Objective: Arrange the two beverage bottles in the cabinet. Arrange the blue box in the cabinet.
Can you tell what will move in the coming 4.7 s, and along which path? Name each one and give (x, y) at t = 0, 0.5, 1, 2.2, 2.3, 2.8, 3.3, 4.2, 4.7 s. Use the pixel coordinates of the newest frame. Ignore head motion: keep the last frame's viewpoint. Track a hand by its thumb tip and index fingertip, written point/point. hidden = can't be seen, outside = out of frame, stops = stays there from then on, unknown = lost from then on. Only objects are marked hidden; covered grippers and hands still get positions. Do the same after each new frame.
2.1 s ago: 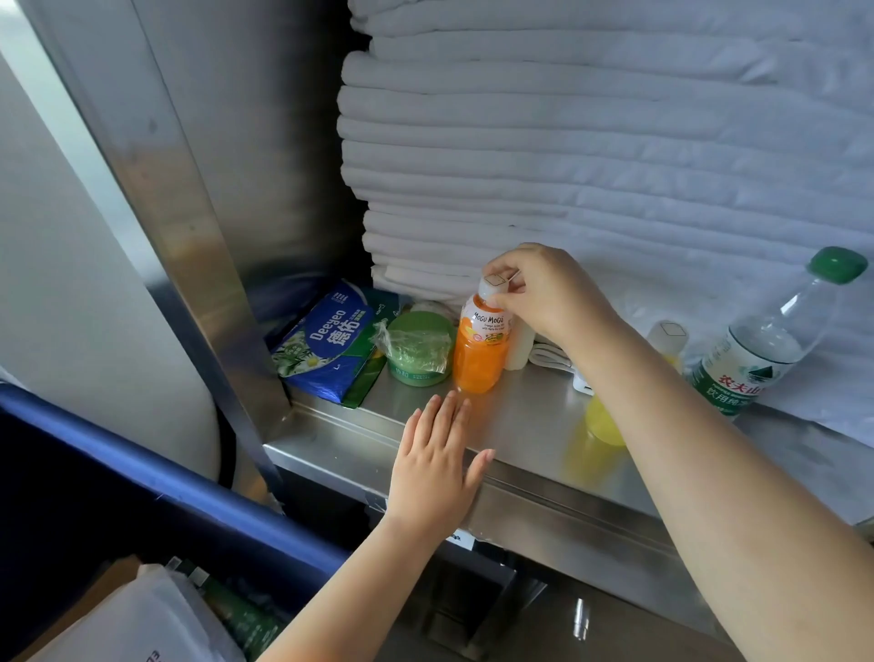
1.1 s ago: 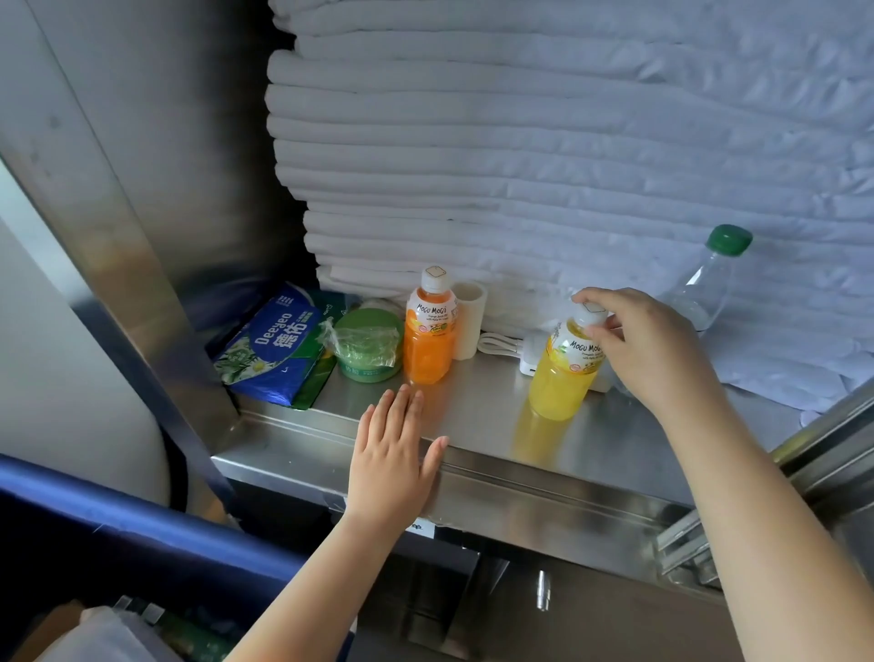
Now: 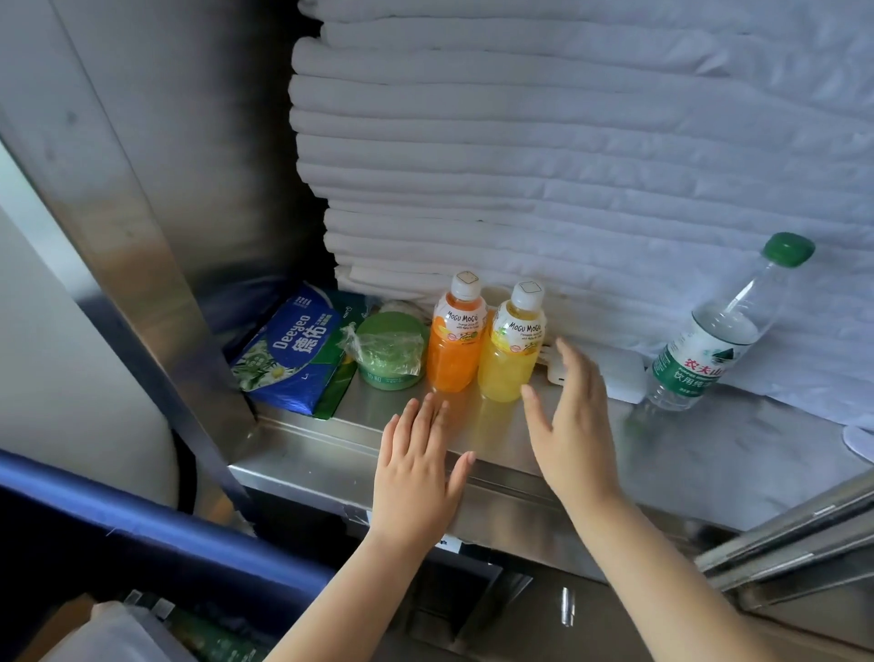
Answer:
left hand: (469, 449)/(441, 409) (465, 451)/(445, 412) (573, 573)/(562, 527) unknown
right hand: (525, 386)/(554, 349) (523, 445)/(539, 417) (687, 651)/(692, 561) unknown

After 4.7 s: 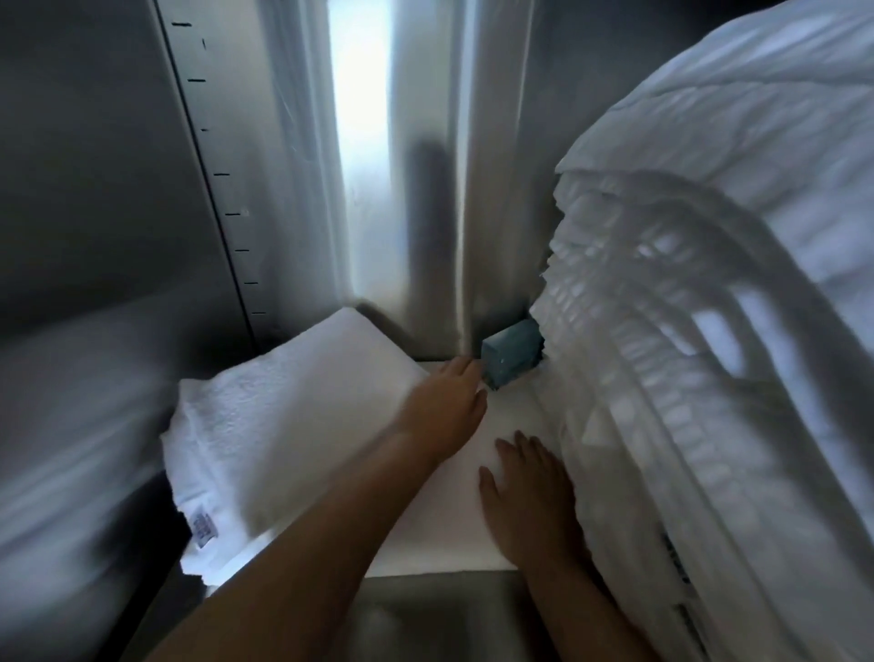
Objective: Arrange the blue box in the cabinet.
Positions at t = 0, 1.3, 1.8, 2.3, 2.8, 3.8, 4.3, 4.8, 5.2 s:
small light blue box: (511, 352) (501, 377) (451, 483) (429, 578) hidden hidden hidden hidden hidden
left hand: (484, 385)/(484, 358) (479, 356)/(474, 335) (412, 456)/(411, 420) (446, 652)/(378, 543) unknown
right hand: (483, 460)/(499, 427) (479, 460)/(509, 420) (458, 527)/(488, 442) (453, 615)/(456, 520) unknown

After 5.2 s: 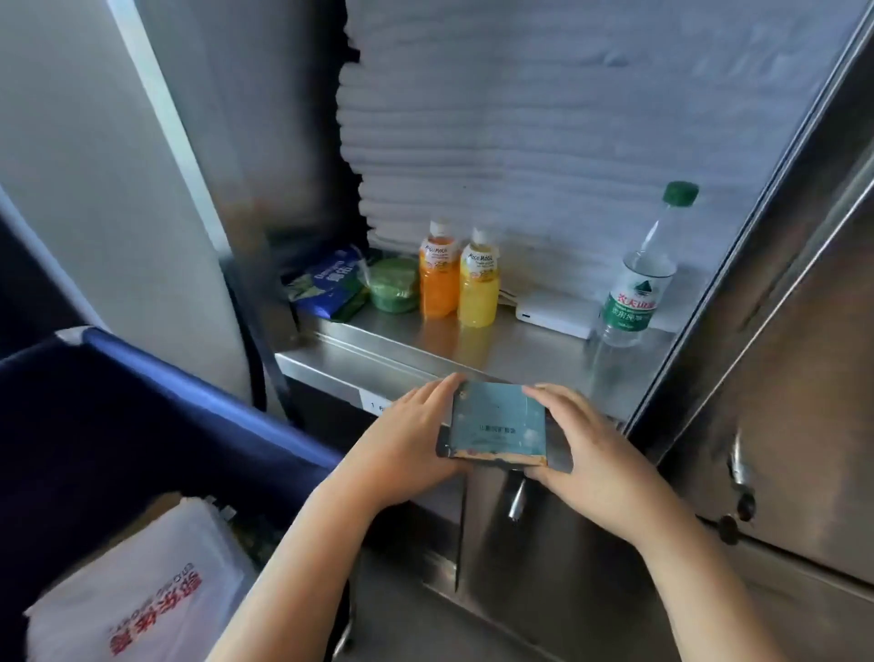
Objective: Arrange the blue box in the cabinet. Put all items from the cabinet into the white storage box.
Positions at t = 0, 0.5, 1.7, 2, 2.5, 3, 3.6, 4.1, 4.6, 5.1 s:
small light blue box: (497, 423) (510, 369) (522, 328) stops
left hand: (480, 455)/(465, 363) (488, 390)/(491, 320) (494, 370)/(515, 329) (497, 377)/(510, 334) (476, 415)/(482, 371) (538, 563)/(533, 511) outside unknown
right hand: (520, 470)/(520, 385) (520, 400)/(533, 338) (539, 392)/(534, 348) (531, 387)/(543, 346) (526, 435)/(558, 395) outside/(662, 626) unknown

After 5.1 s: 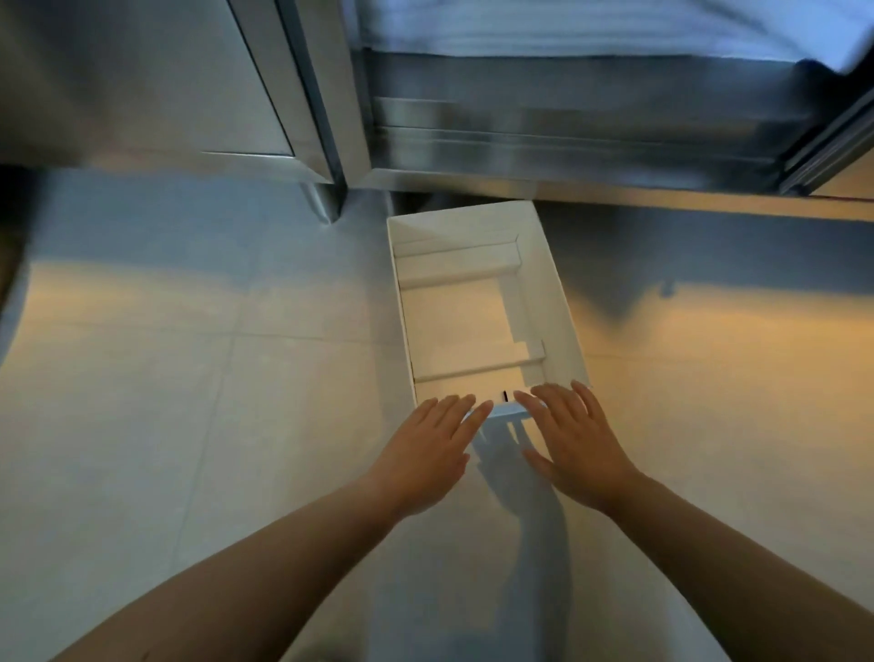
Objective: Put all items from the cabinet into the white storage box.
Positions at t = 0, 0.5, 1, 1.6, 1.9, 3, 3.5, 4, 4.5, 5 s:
white cardboard storage box: (481, 308) (482, 314) (494, 331) hidden hidden hidden hidden hidden hidden hidden
left hand: (467, 448)/(486, 395) (441, 448)/(470, 389) (443, 403)/(436, 385) unknown
right hand: (524, 455)/(522, 398) (510, 431)/(526, 400) (518, 425)/(552, 369) unknown

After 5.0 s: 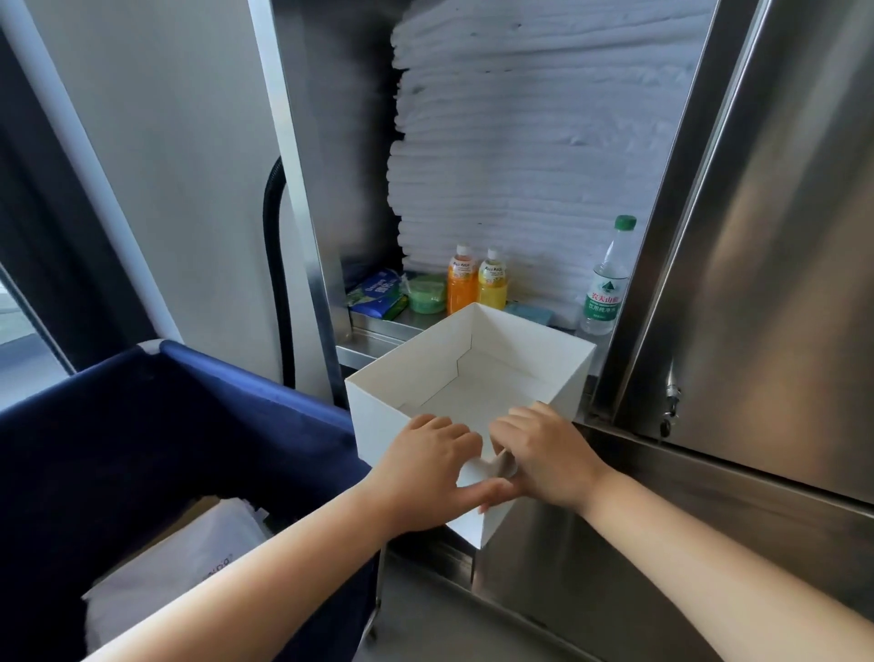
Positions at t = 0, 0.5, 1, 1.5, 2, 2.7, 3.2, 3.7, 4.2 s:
white cardboard storage box: (468, 403) (453, 408) (459, 401) (464, 394) (465, 399) (471, 406) (471, 406) (462, 388) (460, 374)
left hand: (510, 476)/(468, 464) (448, 463)/(437, 464) (435, 439)/(420, 428) (410, 405)/(395, 399) (398, 388)/(399, 378) (444, 315)/(451, 281) (438, 317)/(452, 282) (427, 287)/(433, 268) (399, 293)/(380, 278)
right hand: (470, 499)/(508, 452) (509, 430)/(529, 409) (474, 442)/(507, 421) (501, 441)/(536, 433) (476, 346)/(488, 307) (497, 352)/(503, 298) (475, 312)/(457, 278) (479, 310)/(450, 284) (475, 302)/(455, 291)

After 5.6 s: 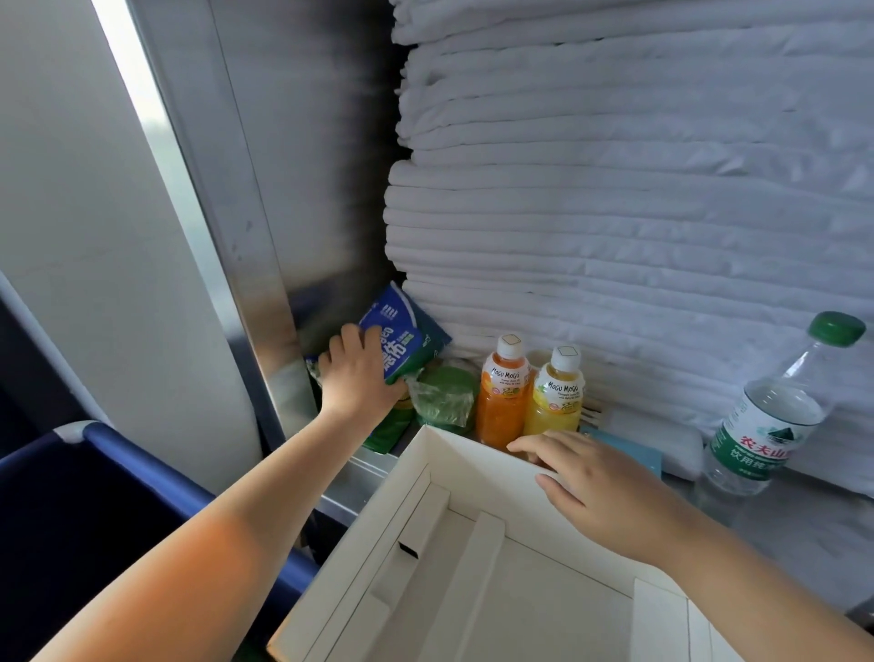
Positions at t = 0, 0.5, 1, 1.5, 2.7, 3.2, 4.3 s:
white cardboard storage box: (498, 573) (542, 660) stops
blue and green Deeyeo wipes pack: (389, 344) (458, 409) (511, 530) (542, 654) outside stops
left hand: (405, 375)/(372, 330) (465, 458)/(442, 378) (533, 609)/(500, 472) outside/(542, 569) outside/(561, 602) outside/(581, 642) outside/(568, 607)
right hand: (530, 470)/(501, 443) (565, 445)/(553, 390) (573, 487)/(561, 447) (577, 563)/(561, 559) outside/(583, 637) outside/(569, 617) (580, 629)/(557, 605)

